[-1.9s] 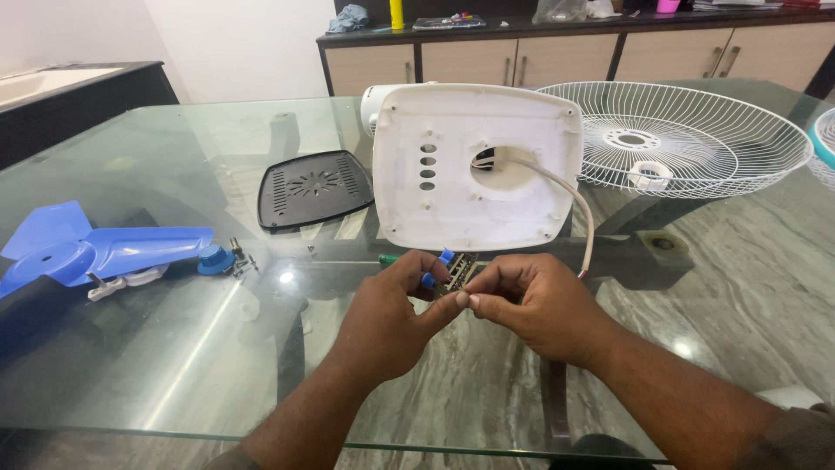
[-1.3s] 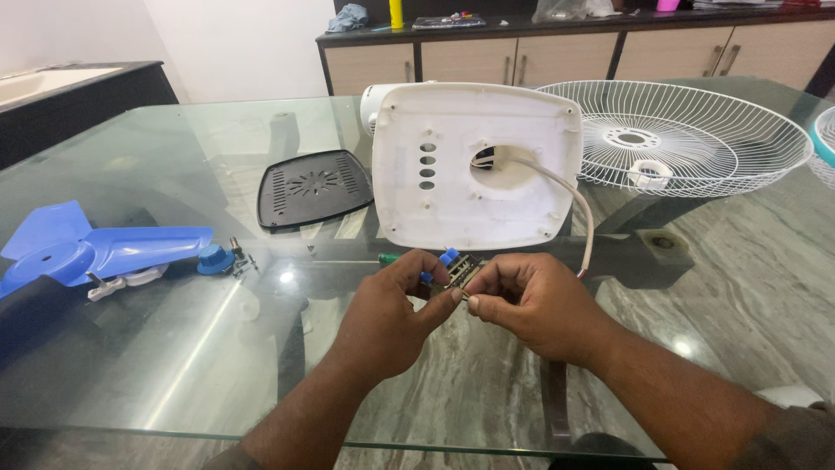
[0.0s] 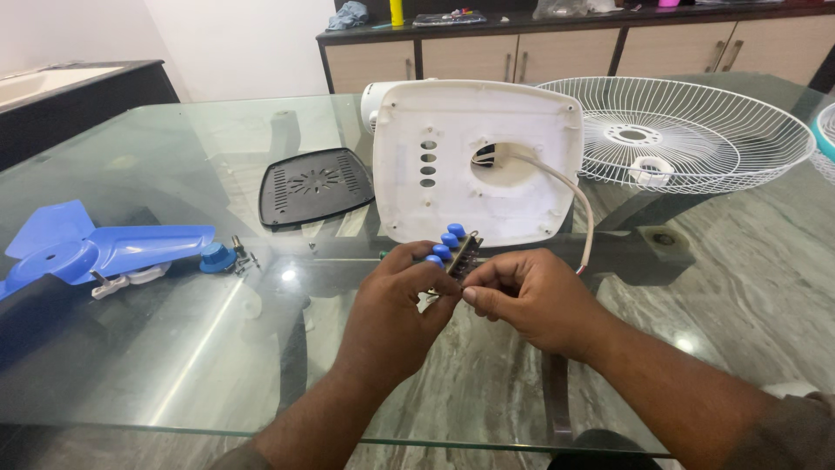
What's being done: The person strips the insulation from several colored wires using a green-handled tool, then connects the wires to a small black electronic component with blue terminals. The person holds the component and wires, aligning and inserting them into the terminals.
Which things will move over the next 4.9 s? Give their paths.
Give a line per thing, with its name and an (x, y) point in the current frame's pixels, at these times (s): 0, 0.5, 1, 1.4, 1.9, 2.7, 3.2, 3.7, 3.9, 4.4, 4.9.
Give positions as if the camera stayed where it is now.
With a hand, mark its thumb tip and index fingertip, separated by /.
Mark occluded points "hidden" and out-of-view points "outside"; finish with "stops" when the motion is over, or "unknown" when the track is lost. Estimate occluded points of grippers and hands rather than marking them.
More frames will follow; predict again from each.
black switch with blue buttons: (455, 253) (458, 249) (458, 257) (451, 258) (454, 262) (447, 273) (450, 276) (435, 264) (422, 255) (431, 256) (439, 265)
left hand: (454, 299)/(450, 291) (458, 304)/(466, 286) (460, 306)/(439, 243) (460, 308)/(434, 227) (469, 314)/(439, 233) (475, 310)/(434, 246) (478, 316)/(437, 251) (454, 302)/(427, 241) (439, 291)/(411, 234) (429, 296)/(403, 236) (450, 299)/(426, 270)
right hand: (468, 294)/(463, 295) (468, 295)/(470, 292) (475, 283)/(474, 294) (478, 286)/(473, 288) (479, 287)/(477, 296) (479, 291)/(476, 283) (484, 289)/(483, 292) (502, 275)/(486, 247) (497, 268)/(490, 260) (460, 303)/(464, 282) (458, 311)/(459, 268)

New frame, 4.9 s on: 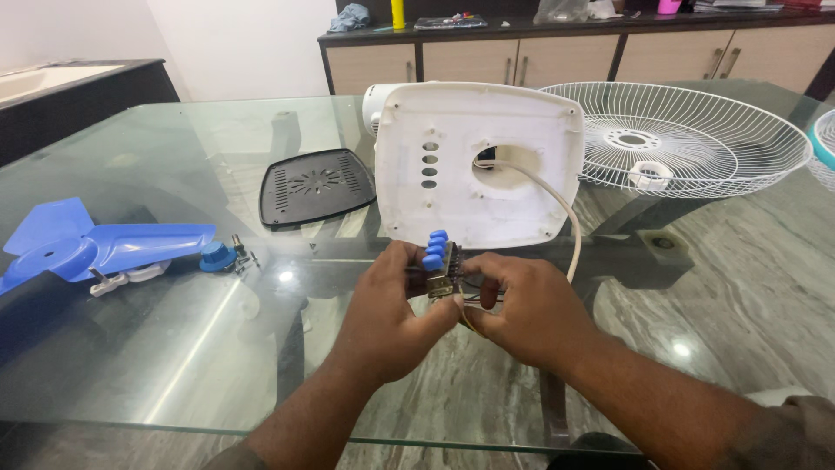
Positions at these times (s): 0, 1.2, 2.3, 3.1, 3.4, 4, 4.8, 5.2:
black switch with blue buttons: (441, 264) (420, 256) (411, 249) (401, 248) (401, 250) (393, 249) (417, 271) (423, 274)
white cable with colored wires: (577, 248) (584, 241) (582, 234) (579, 238) (578, 245) (568, 213) (581, 247) (590, 248)
left hand: (452, 298)/(428, 269) (406, 271)/(392, 269) (401, 262)/(385, 262) (396, 264)/(378, 261) (391, 260)/(374, 236) (381, 258)/(359, 225) (408, 259)/(391, 235) (415, 260)/(390, 234)
right hand: (459, 310)/(461, 268) (515, 274)/(499, 276) (505, 252)/(508, 232) (475, 306)/(490, 267) (474, 307)/(471, 298) (578, 213)/(588, 206) (491, 304)/(475, 293) (488, 269)/(496, 195)

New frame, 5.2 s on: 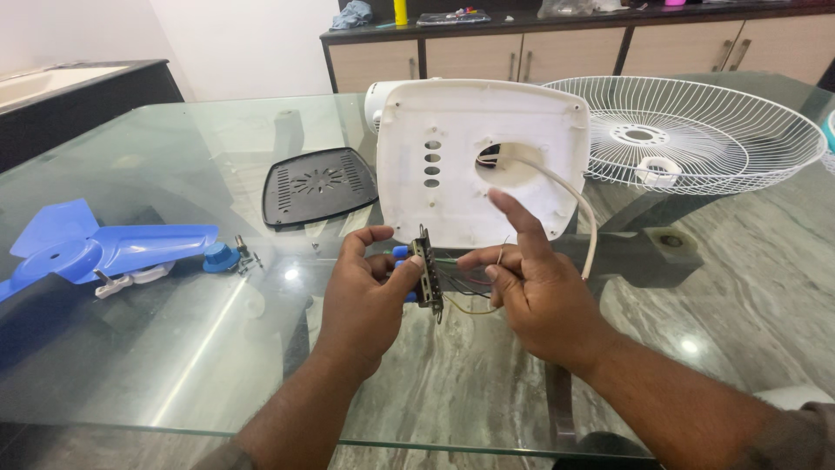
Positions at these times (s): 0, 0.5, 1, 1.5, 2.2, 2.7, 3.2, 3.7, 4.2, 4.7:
right hand: (490, 269)/(496, 194) (479, 286)/(482, 283) (475, 291)/(468, 279) (474, 290)/(470, 281) (472, 290)/(470, 279) (469, 293)/(469, 283) (471, 292)/(470, 285) (468, 298)/(468, 290) stops

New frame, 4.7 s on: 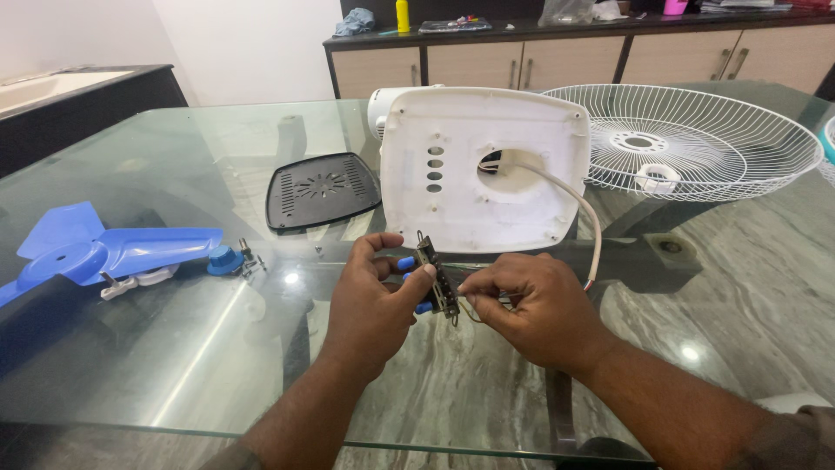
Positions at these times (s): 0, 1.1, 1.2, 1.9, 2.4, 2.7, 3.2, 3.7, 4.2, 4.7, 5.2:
black switch with blue buttons: (436, 278) (432, 298) (431, 298) (450, 323) (436, 294) (439, 295) (437, 296) (434, 278) stops
left hand: (429, 270)/(399, 242) (463, 296)/(455, 282) (461, 293)/(454, 286) (440, 282)/(433, 302) (487, 319)/(413, 260) (487, 338)/(413, 264) (482, 337)/(419, 256) (475, 329)/(417, 227) (478, 329)/(422, 229) (477, 331)/(423, 229) (482, 334)/(428, 234)
right hand: (474, 302)/(465, 293) (472, 294)/(472, 287) (471, 295)/(471, 288) (467, 305)/(470, 295) (490, 269)/(494, 265) (498, 260)/(498, 257) (478, 275)/(479, 276) (475, 300)/(467, 289) stops

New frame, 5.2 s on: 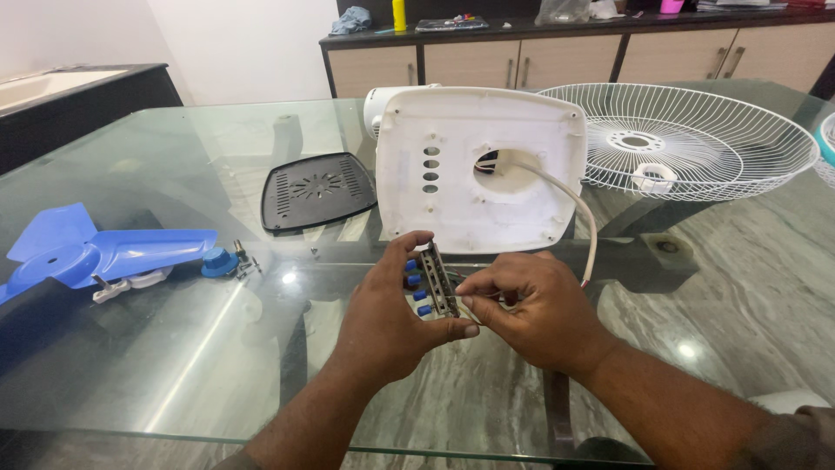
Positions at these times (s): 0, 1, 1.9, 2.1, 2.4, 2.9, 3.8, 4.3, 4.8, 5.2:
black switch with blue buttons: (434, 282) (444, 296) stops
left hand: (480, 334)/(426, 235) (487, 337)/(429, 261) (445, 295)/(440, 296) (447, 291)/(443, 289) (450, 294)/(446, 289) (451, 293)/(442, 279) (452, 304)/(441, 278) (456, 299)/(442, 281) (456, 298)/(442, 281) (453, 325)/(426, 249)
right hand: (468, 301)/(465, 292) (468, 305)/(463, 281) (468, 311)/(469, 301) (467, 308)/(467, 288) (473, 309)/(469, 280) (467, 309)/(450, 283) (468, 304)/(467, 297) (470, 300)/(468, 296) (466, 295)/(463, 303) (469, 294)/(469, 305)

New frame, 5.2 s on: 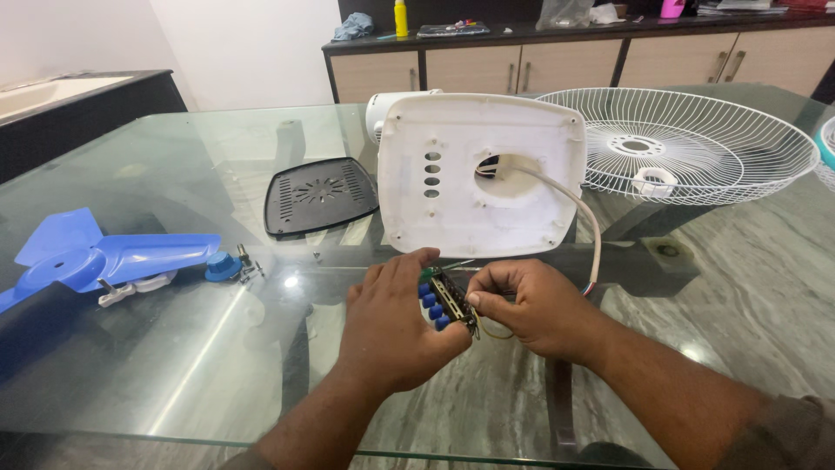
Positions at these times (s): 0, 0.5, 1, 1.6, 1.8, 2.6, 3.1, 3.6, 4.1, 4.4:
black switch with blue buttons: (446, 300) (445, 298) (445, 289) (444, 278) (450, 276) (453, 290) (452, 301) (448, 296) (446, 297) (445, 303)
left hand: (455, 329)/(427, 253) (455, 334)/(434, 254) (450, 325)/(434, 243) (448, 312)/(436, 237) (447, 312)/(449, 241) (461, 324)/(444, 244) (466, 333)/(437, 252) (458, 329)/(438, 249) (455, 328)/(435, 247) (453, 336)/(432, 259)
right hand: (470, 298)/(471, 308) (475, 288)/(466, 306) (472, 296)/(471, 309) (479, 280)/(479, 314) (475, 286)/(477, 312) (481, 303)/(484, 304) (482, 307)/(483, 303) (472, 300)/(483, 298) (483, 288)/(484, 280) (485, 282)/(489, 276)

